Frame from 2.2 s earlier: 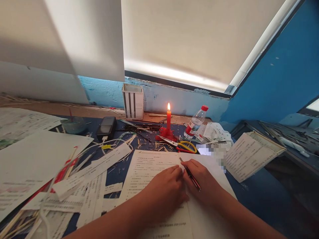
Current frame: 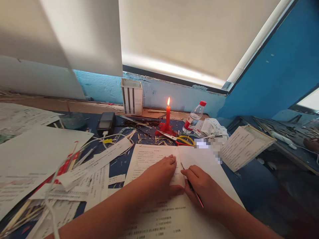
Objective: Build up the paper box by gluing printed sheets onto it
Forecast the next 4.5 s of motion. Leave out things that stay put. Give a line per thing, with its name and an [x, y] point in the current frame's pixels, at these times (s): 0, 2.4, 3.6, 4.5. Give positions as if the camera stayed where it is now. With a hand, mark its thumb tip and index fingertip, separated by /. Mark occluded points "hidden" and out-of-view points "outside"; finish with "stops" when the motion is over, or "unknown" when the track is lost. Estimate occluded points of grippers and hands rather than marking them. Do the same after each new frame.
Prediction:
red craft knife: [192, 187] outside [232, 206] [242, 192]
printed paper sheet: [152, 185] [152, 185] [177, 167] [169, 170]
left hand: [182, 190]/[177, 161] [186, 188]/[183, 172] [146, 115]/[152, 122] [159, 137]/[155, 139]
right hand: [189, 184]/[184, 189] outside [215, 196]/[211, 196] [229, 189]/[221, 190]

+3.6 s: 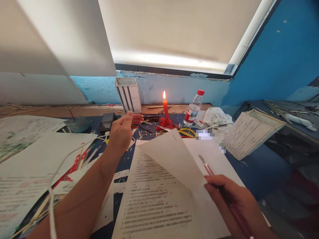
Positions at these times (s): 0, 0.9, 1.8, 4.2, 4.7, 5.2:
red craft knife: [224, 196] [231, 184] [202, 181] [171, 172] stops
printed paper sheet: [172, 159] [165, 163] [152, 178] hidden [140, 144] [138, 146]
paper box covered in printed text: [251, 134] [251, 134] [251, 134] [142, 137] hidden hidden
left hand: [132, 111]/[142, 118] [151, 132]/[149, 134] [154, 131]/[151, 123] unknown
right hand: [207, 186]/[203, 186] [216, 179]/[209, 181] [197, 180]/[187, 166] [138, 146]/[134, 142] [166, 83]/[156, 70] [157, 100]/[152, 104]

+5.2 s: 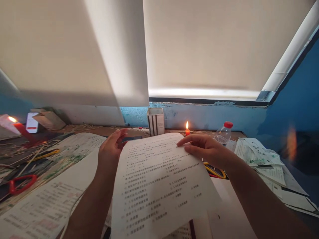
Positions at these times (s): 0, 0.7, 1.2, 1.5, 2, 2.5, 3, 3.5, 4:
printed paper sheet: [159, 183] [168, 197] [175, 202] [170, 204] [173, 199] [168, 193] [170, 198] [170, 200] [172, 196]
left hand: [123, 130]/[128, 131] [179, 180]/[170, 145] [188, 197]/[177, 150] [182, 180]/[171, 146] [179, 182]/[169, 147] [172, 178]/[158, 146] [144, 169]/[157, 149] [117, 208]/[128, 177] [147, 229]/[150, 175]
right hand: [184, 148]/[178, 148] [195, 152]/[182, 145] [207, 159]/[184, 150] [193, 185]/[176, 148] [181, 166]/[172, 136] [176, 173]/[169, 142] [196, 153]/[180, 137] [198, 170]/[184, 156] [198, 173]/[182, 155]

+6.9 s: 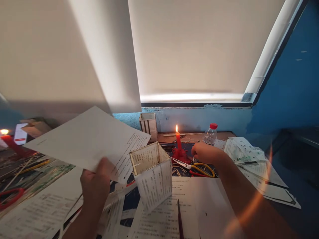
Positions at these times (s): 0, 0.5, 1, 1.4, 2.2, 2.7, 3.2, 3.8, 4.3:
printed paper sheet: hidden [93, 142] [92, 144] [95, 144] [95, 144] [98, 146] [99, 146] [102, 145] [102, 145]
translucent hot glue stick: hidden hidden hidden hidden [186, 132] [184, 129] [179, 133] [183, 128] [182, 128]
right hand: [191, 158]/[190, 154] [190, 161]/[191, 157] [187, 162]/[188, 157] [187, 162]/[187, 157] [181, 134]/[182, 133] [182, 131]/[179, 131] [177, 135]/[177, 135] [185, 128]/[185, 128] [184, 128]/[183, 128]

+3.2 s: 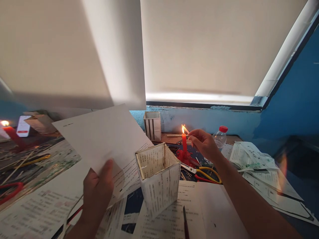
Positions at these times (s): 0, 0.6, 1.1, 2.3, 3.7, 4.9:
printed paper sheet: [105, 145] [108, 144] [108, 144] [108, 144] [111, 145] [115, 147]
translucent hot glue stick: [191, 135] [195, 130] stops
right hand: [189, 137]/[189, 138] [199, 130]/[196, 130] stops

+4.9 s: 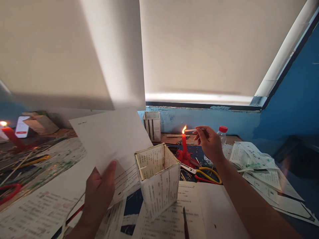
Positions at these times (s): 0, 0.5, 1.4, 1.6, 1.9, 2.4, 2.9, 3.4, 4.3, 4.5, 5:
printed paper sheet: [114, 147] [114, 147] [118, 150] [118, 150] [119, 149] [120, 149] [123, 148] [126, 147] [117, 160] [117, 170] [117, 172]
translucent hot glue stick: [194, 130] [185, 127] [139, 145] [141, 145] [142, 140] [143, 143] [145, 141] [149, 140] [153, 138] [154, 137] [152, 138]
left hand: [116, 160]/[112, 156] [115, 161]/[113, 156] [110, 166]/[115, 159] [110, 167]/[116, 159] [111, 167]/[118, 162] [115, 168]/[120, 161] [117, 169]/[121, 168] [120, 171]/[123, 171] [123, 175]/[130, 173] [125, 176]/[129, 174] [128, 179]/[129, 176]
right hand: [197, 129]/[195, 130] [192, 123]/[190, 126] [136, 139]/[136, 142] [138, 139]/[138, 142] [143, 137]/[143, 140] [142, 137]/[142, 140] [143, 137]/[145, 140] [151, 134]/[153, 138] [157, 128]/[157, 133] [159, 128]/[158, 132] [156, 130]/[155, 134]

